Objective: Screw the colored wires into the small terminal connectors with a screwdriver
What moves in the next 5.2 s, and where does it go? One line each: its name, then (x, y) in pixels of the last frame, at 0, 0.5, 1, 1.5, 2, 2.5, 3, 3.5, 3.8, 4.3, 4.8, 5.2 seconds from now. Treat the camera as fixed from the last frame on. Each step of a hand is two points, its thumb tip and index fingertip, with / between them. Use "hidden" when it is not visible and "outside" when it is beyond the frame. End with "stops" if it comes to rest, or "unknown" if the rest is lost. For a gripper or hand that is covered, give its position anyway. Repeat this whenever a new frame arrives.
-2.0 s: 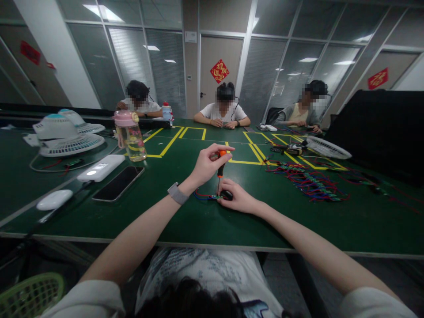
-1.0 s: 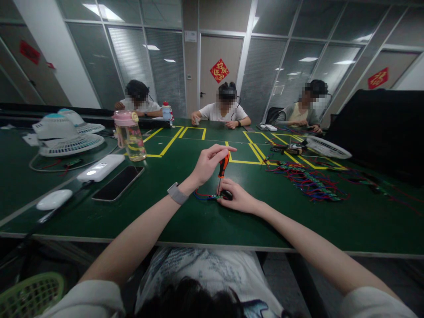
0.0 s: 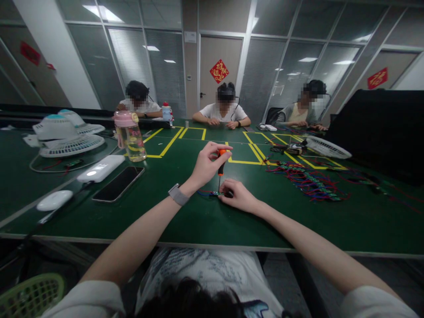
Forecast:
orange and black screwdriver: (221, 171) (219, 170) (220, 169) (218, 168) (199, 158) (215, 175) (217, 181) (219, 183) (218, 183) (210, 157) (213, 161) (218, 165)
terminal connector with colored wires: (217, 194) (217, 190) (217, 190) (217, 190) (216, 190) (220, 190) (222, 188) (223, 190) (223, 188) (220, 190) (218, 190) (256, 202)
left hand: (229, 153)/(232, 150) (230, 155)/(231, 149) (227, 153)/(228, 144) (220, 149)/(224, 143) (189, 137)/(187, 131) (221, 189)/(220, 183) (216, 193)/(217, 190) (218, 193)/(219, 189) (219, 193)/(220, 187) (222, 153)/(219, 158) (223, 157)/(221, 162) (228, 161)/(227, 165)
right hand: (221, 197)/(222, 196) (221, 193)/(222, 191) (224, 193)/(223, 193) (223, 192)/(219, 193) (224, 192)/(220, 192) (222, 192)/(219, 193) (223, 191)/(222, 193) (226, 191)/(223, 194) (226, 188)/(226, 189) (224, 186)/(224, 187) (222, 189)/(223, 190) (260, 203)/(264, 206)

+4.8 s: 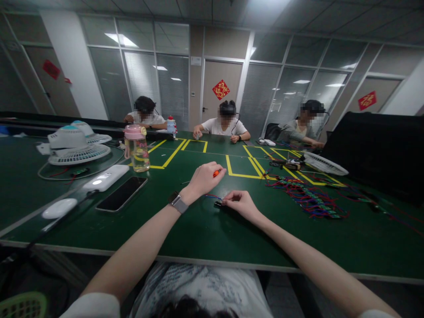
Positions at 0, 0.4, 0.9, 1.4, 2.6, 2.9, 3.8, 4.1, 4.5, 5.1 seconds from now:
orange and black screwdriver: (215, 174) (220, 178) (225, 183) (226, 184) (227, 187) (228, 188) stops
terminal connector with colored wires: (219, 203) (257, 217) (342, 232) (340, 233) (338, 234) (338, 234) (339, 234) (342, 232) (343, 227) (338, 220)
left hand: (225, 170)/(223, 175) (229, 175)/(228, 178) (236, 181)/(235, 184) (236, 182)/(234, 185) (237, 186)/(234, 187) (236, 186)/(234, 188) (236, 188)/(233, 190) stops
right hand: (223, 202)/(224, 203) (261, 217)/(264, 221) (344, 237)/(348, 236) (348, 243)/(354, 241) (343, 235)/(345, 238) (343, 236)/(345, 238) (347, 240)/(342, 238) (351, 237)/(349, 239) (350, 238)/(343, 228) (349, 247)/(337, 239)

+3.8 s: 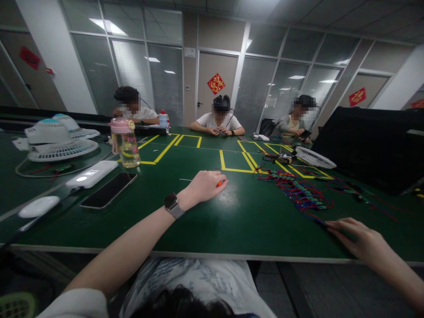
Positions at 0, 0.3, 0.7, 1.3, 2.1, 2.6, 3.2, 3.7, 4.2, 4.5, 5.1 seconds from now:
orange and black screwdriver: (219, 184) (220, 184) (219, 185) (219, 186) (221, 187) (221, 188) (221, 188) (223, 188) stops
terminal connector with colored wires: (323, 223) (326, 222) (327, 217) (323, 211) (323, 209) stops
right hand: (331, 229)/(326, 227) (334, 226)/(332, 228) (334, 227)/(328, 218) (333, 235)/(322, 228) (331, 235)/(322, 227) (329, 217)/(333, 230) (274, 160)/(274, 164) (257, 165)/(257, 165) (252, 167)/(255, 166) (245, 167)/(245, 165) (241, 168)/(240, 167)

